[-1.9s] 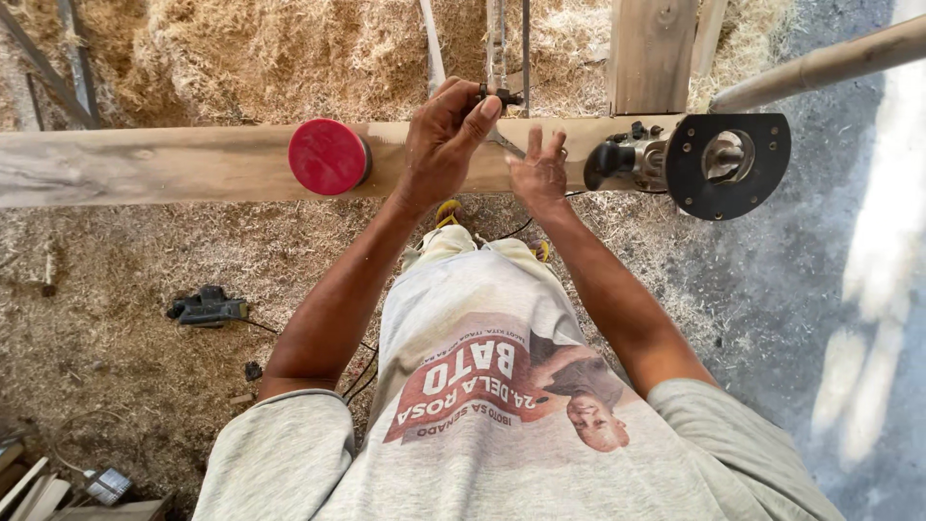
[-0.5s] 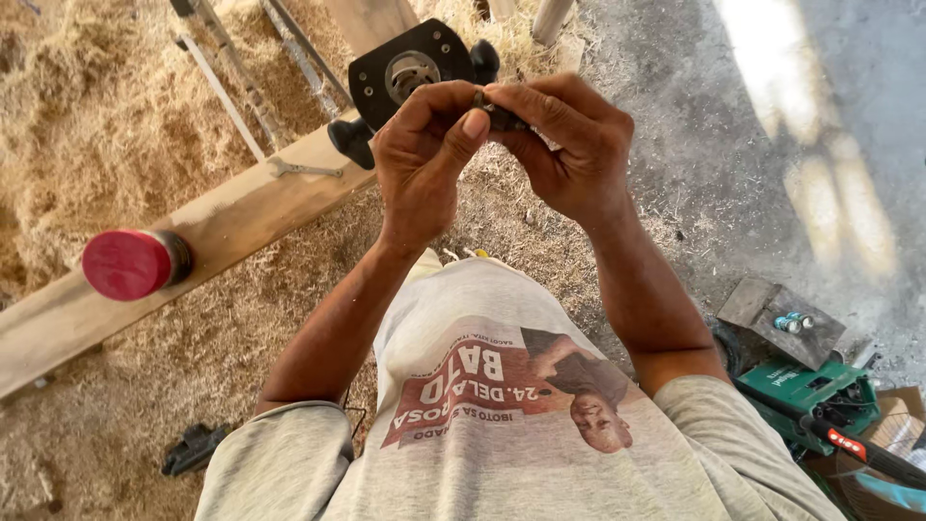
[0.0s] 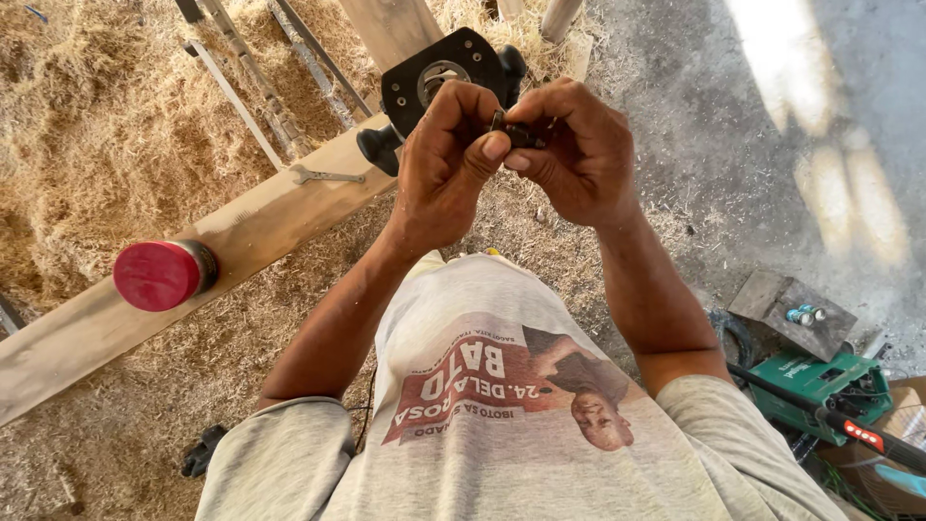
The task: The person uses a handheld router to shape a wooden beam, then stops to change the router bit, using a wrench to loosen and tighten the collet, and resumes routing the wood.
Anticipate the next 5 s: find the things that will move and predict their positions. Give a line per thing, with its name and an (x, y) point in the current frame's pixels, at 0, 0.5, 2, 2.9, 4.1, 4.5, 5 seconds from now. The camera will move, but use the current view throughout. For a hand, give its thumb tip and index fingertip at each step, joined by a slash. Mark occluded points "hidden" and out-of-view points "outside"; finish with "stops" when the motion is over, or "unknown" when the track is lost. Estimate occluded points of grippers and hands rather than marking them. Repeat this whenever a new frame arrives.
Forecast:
metal router bit: (498, 120) (437, 133) (538, 207) (656, 254) (502, 296) (551, 273) (588, 296)
dark collet with nut: (521, 136) (461, 150) (554, 229) (672, 273) hidden (562, 284) (607, 320)
left hand: (503, 135)/(495, 125) (439, 149)/(439, 125) (543, 222)/(531, 201) (658, 268)/(653, 244) (494, 255)/(505, 252) (549, 251)/(559, 256) (598, 274)/(611, 282)
right hand: (511, 159)/(522, 115) (462, 180)/(475, 132) (532, 240)/(551, 207) (653, 291)/(670, 259) (566, 333)/(548, 321) (577, 287)/(560, 269) (595, 330)/(617, 312)

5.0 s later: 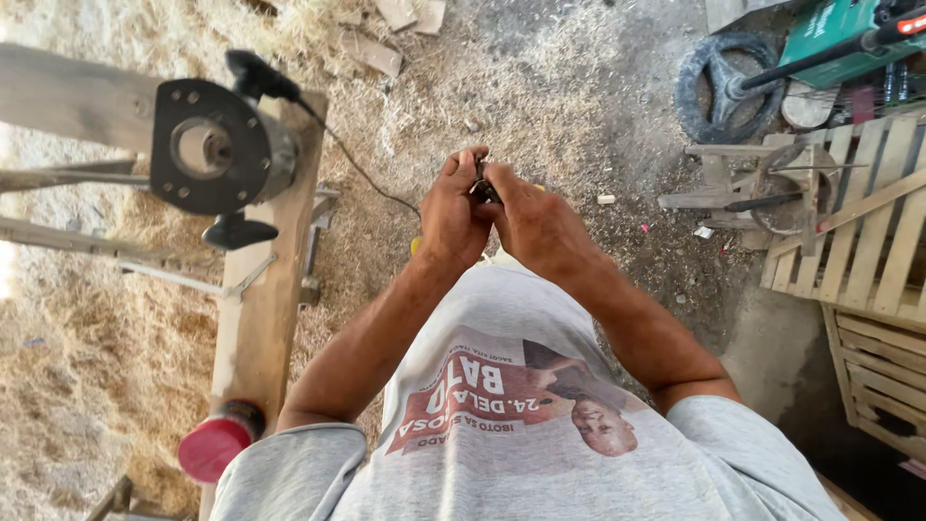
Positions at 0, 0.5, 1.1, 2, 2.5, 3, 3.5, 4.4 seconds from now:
metal router bit: (477, 179) outside outside outside outside outside outside outside
dark collet with nut: (488, 191) outside outside outside outside outside outside outside
left hand: (464, 154)/(484, 148) outside outside outside outside outside outside outside
right hand: (487, 209)/(489, 176) (873, 6)/outside outside outside outside outside outside outside

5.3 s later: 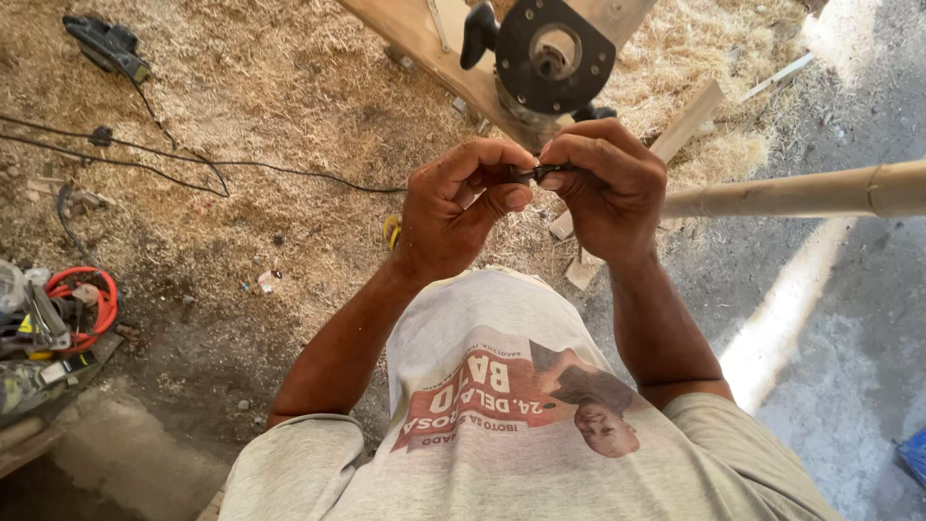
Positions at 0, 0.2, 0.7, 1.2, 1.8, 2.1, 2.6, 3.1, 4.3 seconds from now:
metal router bit: (524, 172) (446, 93) outside outside outside outside outside outside outside
dark collet with nut: (548, 172) (551, 105) outside outside outside outside outside outside outside
left hand: (522, 194)/(521, 164) (421, 84)/(437, 83) outside outside outside outside outside outside outside
right hand: (545, 175)/(551, 155) (574, 69)/(569, 71) outside outside outside outside outside outside outside

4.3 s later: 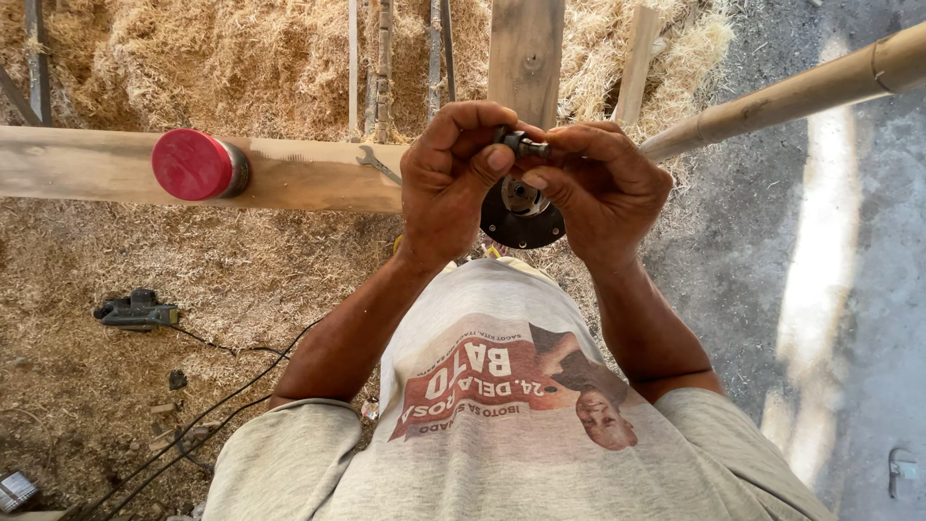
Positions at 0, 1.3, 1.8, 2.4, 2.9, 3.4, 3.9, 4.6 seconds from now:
metal router bit: (514, 143) (545, 166) (579, 185) (608, 173) (620, 169) (619, 169) (628, 163) (645, 198)
dark collet with nut: (535, 149) (560, 177) (590, 198) (597, 193) (608, 190) (608, 190) (613, 179) (624, 193)
left hand: (504, 151)/(506, 121) (558, 193)/(558, 157) (574, 199)/(583, 177) (584, 181)/(595, 174) (598, 180)/(608, 174) (603, 188)/(610, 171) (607, 195)/(614, 169) (598, 193)/(619, 189)
right hand: (536, 177)/(558, 142) (570, 190)/(581, 174) (597, 213)/(608, 194) (594, 212)/(618, 187) (604, 207)/(627, 183) (617, 205)/(629, 180) (613, 203)/(632, 185) (635, 206)/(652, 180)

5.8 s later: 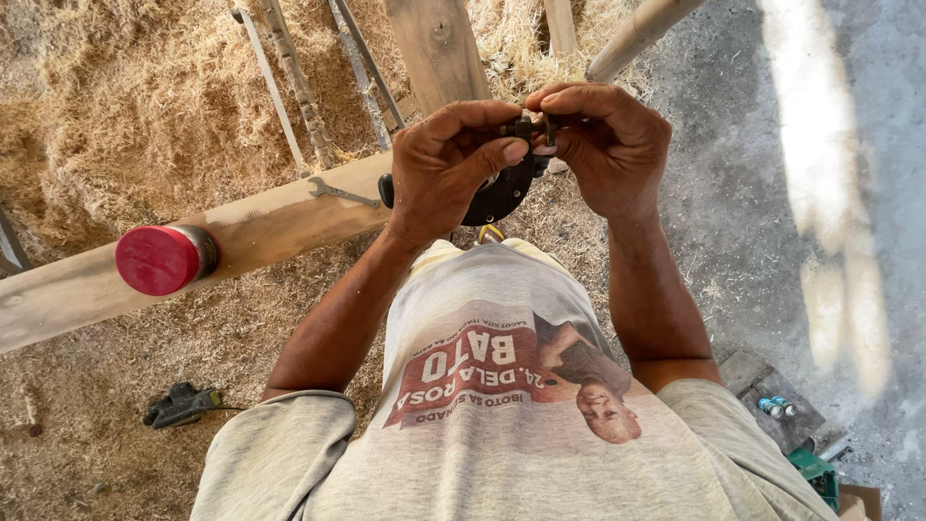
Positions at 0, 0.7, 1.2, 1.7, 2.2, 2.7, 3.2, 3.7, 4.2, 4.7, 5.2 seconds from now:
metal router bit: (547, 129) (542, 124) (534, 119) (524, 113) (508, 101) (497, 120) (482, 116) (467, 118) (458, 118) (437, 113) (328, 140)
dark collet with nut: (519, 129) (515, 120) (505, 117) (497, 113) (486, 103) (478, 122) (464, 122) (452, 125) (441, 125) (421, 119) (318, 155)
left hand: (514, 148)/(509, 112) (507, 141)/(505, 106) (497, 137)/(494, 105) (489, 133)/(483, 103) (477, 124)/(470, 94) (440, 121)/(433, 103) (438, 131)/(440, 118) (441, 141)/(438, 121) (429, 135)/(423, 122) (407, 129)/(402, 117) (314, 167)/(306, 159)
right hand: (548, 136)/(554, 103) (545, 136)/(559, 98) (535, 132)/(571, 63) (525, 145)/(555, 70) (506, 132)/(509, 76) (486, 134)/(482, 109) (475, 134)/(472, 104) (462, 139)/(459, 104) (452, 138)/(451, 104) (431, 135)/(428, 97) (333, 164)/(314, 132)

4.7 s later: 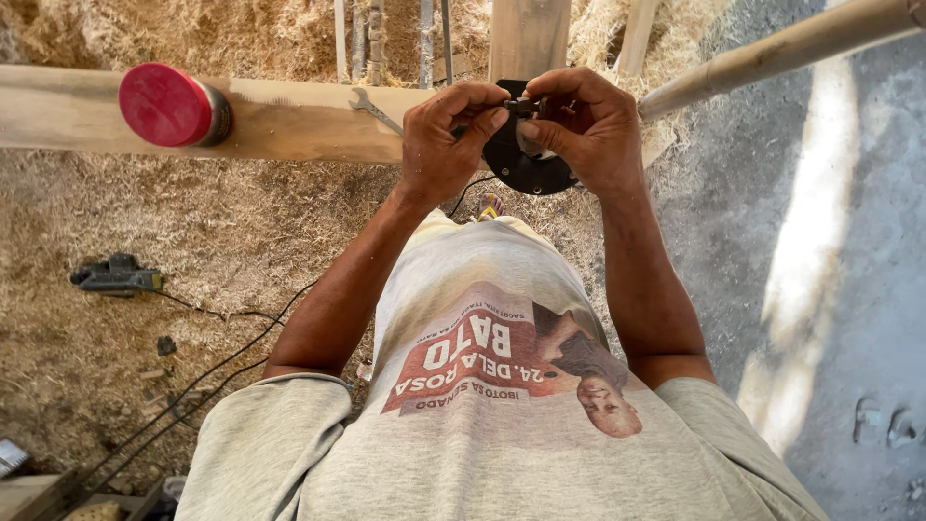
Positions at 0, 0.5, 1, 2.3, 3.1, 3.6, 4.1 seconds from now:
metal router bit: (541, 107) (423, 93) (400, 108) (569, 129) hidden hidden (544, 123)
dark collet with nut: (521, 107) (406, 105) (385, 121) (556, 128) (539, 128) (538, 130) (534, 122)
left hand: (502, 111)/(502, 98) (395, 115)/(391, 104) (377, 133)/(372, 125) (513, 115)/(508, 69) (522, 112)/(520, 68) stops
right hand: (527, 127)/(538, 88) (419, 120)/(412, 80) (398, 133)/(382, 96) (565, 136)/(555, 111) (547, 132)/(543, 123) (536, 138)/(545, 127) (546, 125)/(550, 106)

